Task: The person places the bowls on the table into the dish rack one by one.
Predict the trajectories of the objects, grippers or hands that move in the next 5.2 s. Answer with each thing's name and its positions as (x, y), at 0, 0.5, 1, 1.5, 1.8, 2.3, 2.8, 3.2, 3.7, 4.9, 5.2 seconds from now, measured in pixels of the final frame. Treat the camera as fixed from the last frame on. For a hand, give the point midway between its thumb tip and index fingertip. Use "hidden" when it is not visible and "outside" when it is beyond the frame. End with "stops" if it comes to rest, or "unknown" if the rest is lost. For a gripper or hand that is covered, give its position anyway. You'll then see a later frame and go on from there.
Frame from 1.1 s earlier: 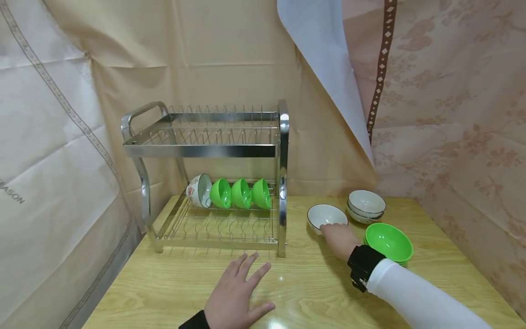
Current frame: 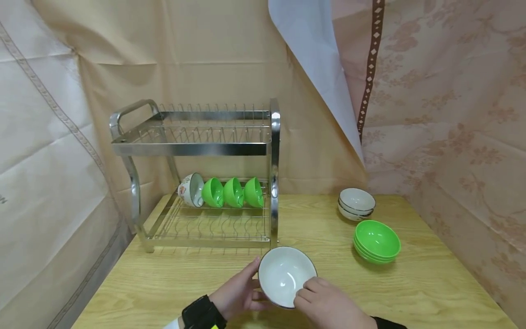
white ceramic bowl with dark rim: (287, 276) (280, 280) (247, 260) (185, 221) (172, 203) (171, 195) (172, 188) (175, 184) stops
left hand: (266, 260) (264, 267) (229, 253) (178, 215) (171, 200) (171, 197) (173, 188) (176, 182) (178, 180) (208, 200) (255, 245)
right hand: (302, 309) (293, 319) (276, 289) (255, 272) (248, 272) (253, 275) (256, 277) (258, 277) (262, 278) (284, 270) (308, 259)

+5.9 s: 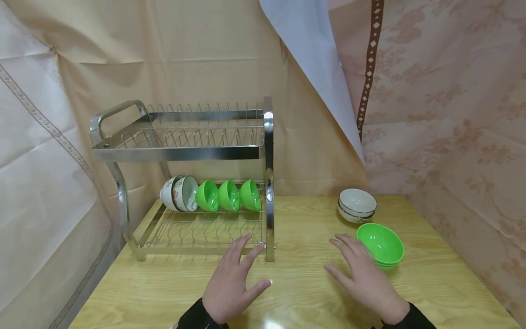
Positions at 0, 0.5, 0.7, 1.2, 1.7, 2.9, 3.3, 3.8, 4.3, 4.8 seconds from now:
green plastic bowl: (381, 243) (381, 243) (380, 240) (380, 239) (381, 236) (271, 271) (269, 270) (253, 252) (232, 231) (241, 221)
right hand: (329, 252) (363, 250) (365, 255) (366, 256) (369, 251) (273, 306) (273, 307) (266, 286) (258, 290) (258, 291)

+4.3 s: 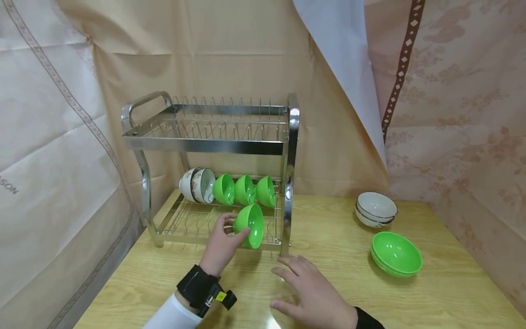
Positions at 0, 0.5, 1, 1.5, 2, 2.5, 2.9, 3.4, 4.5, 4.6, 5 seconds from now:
green plastic bowl: (250, 226) (259, 217) (260, 218) stops
left hand: (245, 221) (261, 215) (261, 216) (261, 218) (260, 219) (283, 233) (296, 243) stops
right hand: (273, 286) (274, 287) (274, 288) (275, 286) (277, 285) (316, 255) (346, 239) (376, 252) stops

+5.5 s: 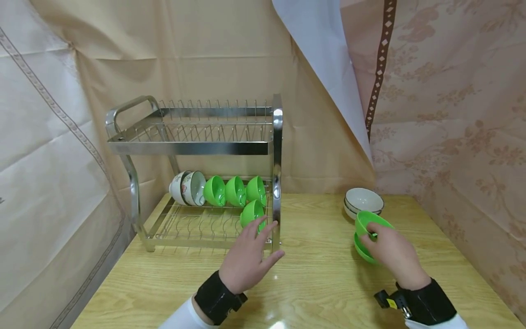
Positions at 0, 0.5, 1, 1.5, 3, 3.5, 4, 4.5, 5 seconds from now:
green plastic bowl: (374, 228) (334, 230) (301, 253) (295, 250) (220, 211) (225, 215) stops
left hand: (281, 235) (276, 230) (284, 238) (279, 238) (222, 210) (225, 214) (227, 215) (227, 216) (240, 213)
right hand: (364, 237) (329, 255) (308, 283) (302, 280) (239, 283) stops

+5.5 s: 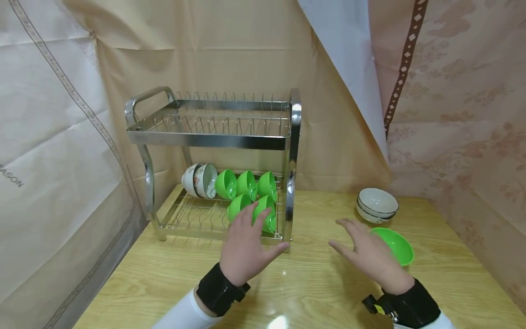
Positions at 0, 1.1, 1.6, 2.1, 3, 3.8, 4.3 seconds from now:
green plastic bowl: (393, 247) (389, 243) (362, 237) (324, 244) (312, 255) (276, 241) (210, 217)
left hand: (281, 225) (280, 225) (277, 223) (286, 231) (297, 240) (260, 234) (200, 213)
right hand: (333, 231) (370, 251) (352, 251) (330, 270) (319, 286) (302, 274) (243, 269)

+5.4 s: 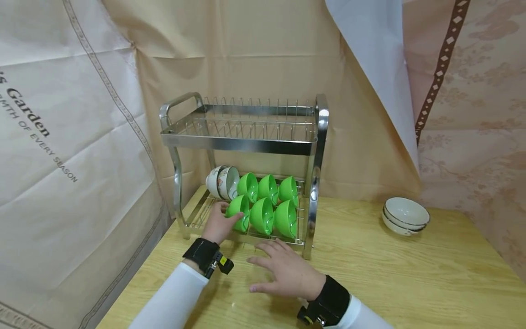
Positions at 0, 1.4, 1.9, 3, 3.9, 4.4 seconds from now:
left hand: (236, 209) (284, 242) (327, 253) stops
right hand: (250, 273) (294, 270) (358, 261) (399, 220) (405, 224) (408, 222)

